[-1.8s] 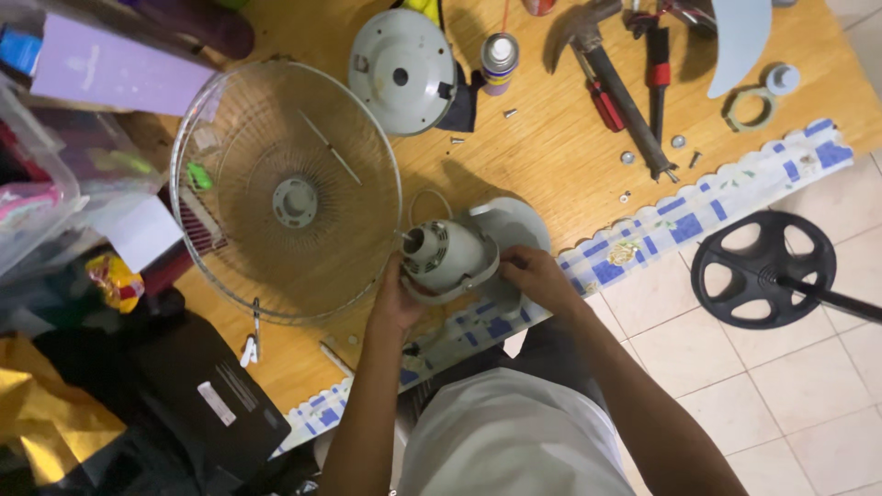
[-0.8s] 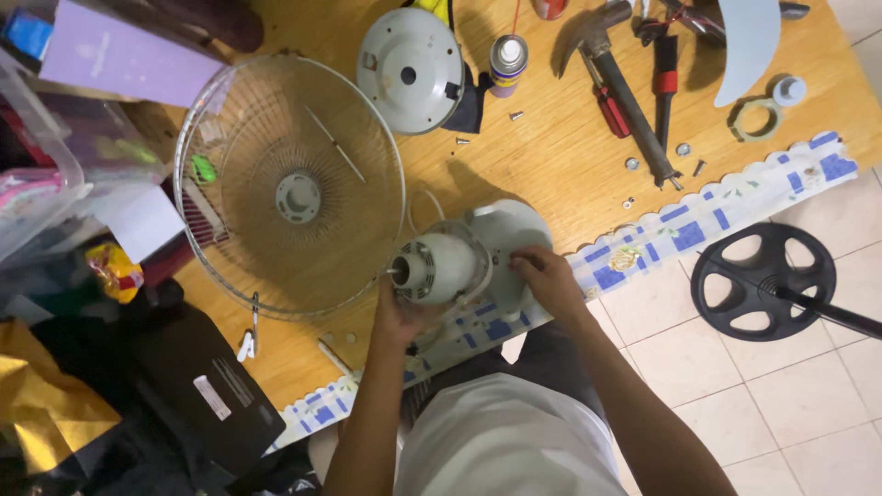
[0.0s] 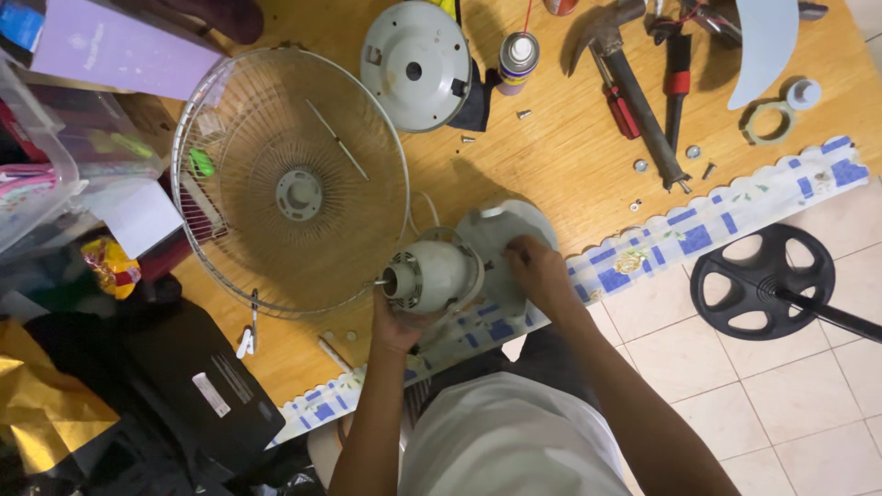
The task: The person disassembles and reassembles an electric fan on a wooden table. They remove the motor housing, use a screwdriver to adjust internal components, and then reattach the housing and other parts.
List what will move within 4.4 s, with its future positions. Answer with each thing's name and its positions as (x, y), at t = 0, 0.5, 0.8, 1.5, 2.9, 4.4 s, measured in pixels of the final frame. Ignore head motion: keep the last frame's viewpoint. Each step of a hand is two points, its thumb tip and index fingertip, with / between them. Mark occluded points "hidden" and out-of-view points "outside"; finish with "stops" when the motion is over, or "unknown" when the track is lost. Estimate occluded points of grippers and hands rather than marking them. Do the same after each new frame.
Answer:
white fan motor head with handle: (433, 276) (436, 277) (435, 279) (432, 278) (404, 275) (414, 281)

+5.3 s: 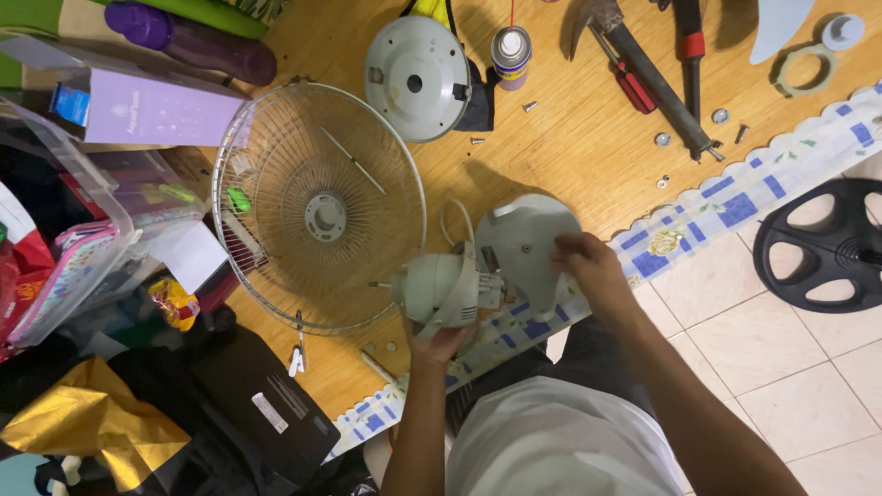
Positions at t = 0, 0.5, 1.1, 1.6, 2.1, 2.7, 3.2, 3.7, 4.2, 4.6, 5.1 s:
white fan motor head with handle: (442, 289) (459, 277) (476, 279) (472, 276) (470, 275) (474, 274) (467, 285) (467, 295) (478, 301) stops
left hand: (402, 295)/(438, 274) (406, 290)/(442, 269) (424, 278)/(457, 263) (420, 275)/(448, 265) (419, 275)/(441, 257) (420, 280)/(447, 264) (413, 296)/(440, 281) (422, 304)/(437, 294) (432, 305)/(445, 292) (431, 306)/(444, 293) (436, 302)/(447, 284)
right hand: (566, 254)/(557, 240) (539, 261)/(534, 252) (527, 289)/(524, 272) (527, 288)/(514, 277) (523, 296)/(514, 279) (530, 273)/(528, 259) (526, 267)/(531, 265) (520, 269)/(520, 265) stops

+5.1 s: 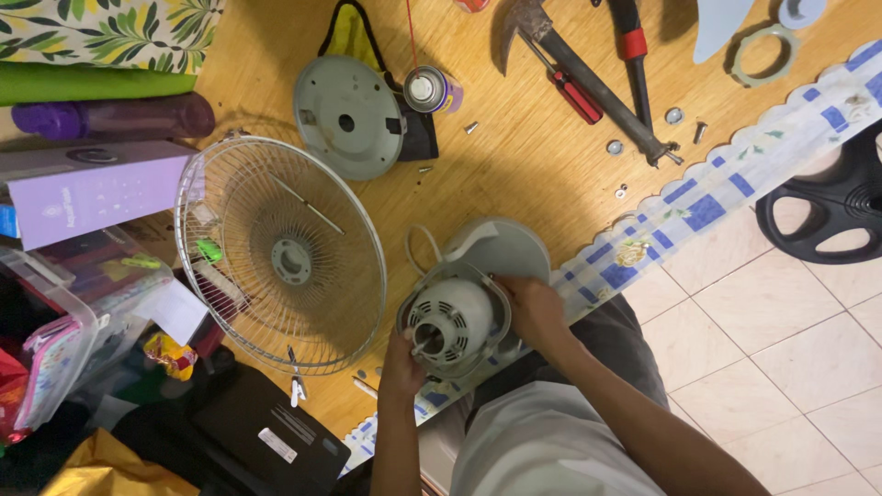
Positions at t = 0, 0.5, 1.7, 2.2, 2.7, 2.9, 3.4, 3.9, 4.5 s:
right hand: (493, 284)/(490, 279) (491, 296)/(488, 275) (492, 301)/(484, 284) (490, 304)/(478, 287) (489, 304)/(477, 287) (488, 306)/(481, 289) (485, 296)/(485, 285) (484, 291)/(487, 279) (488, 298)/(481, 278)

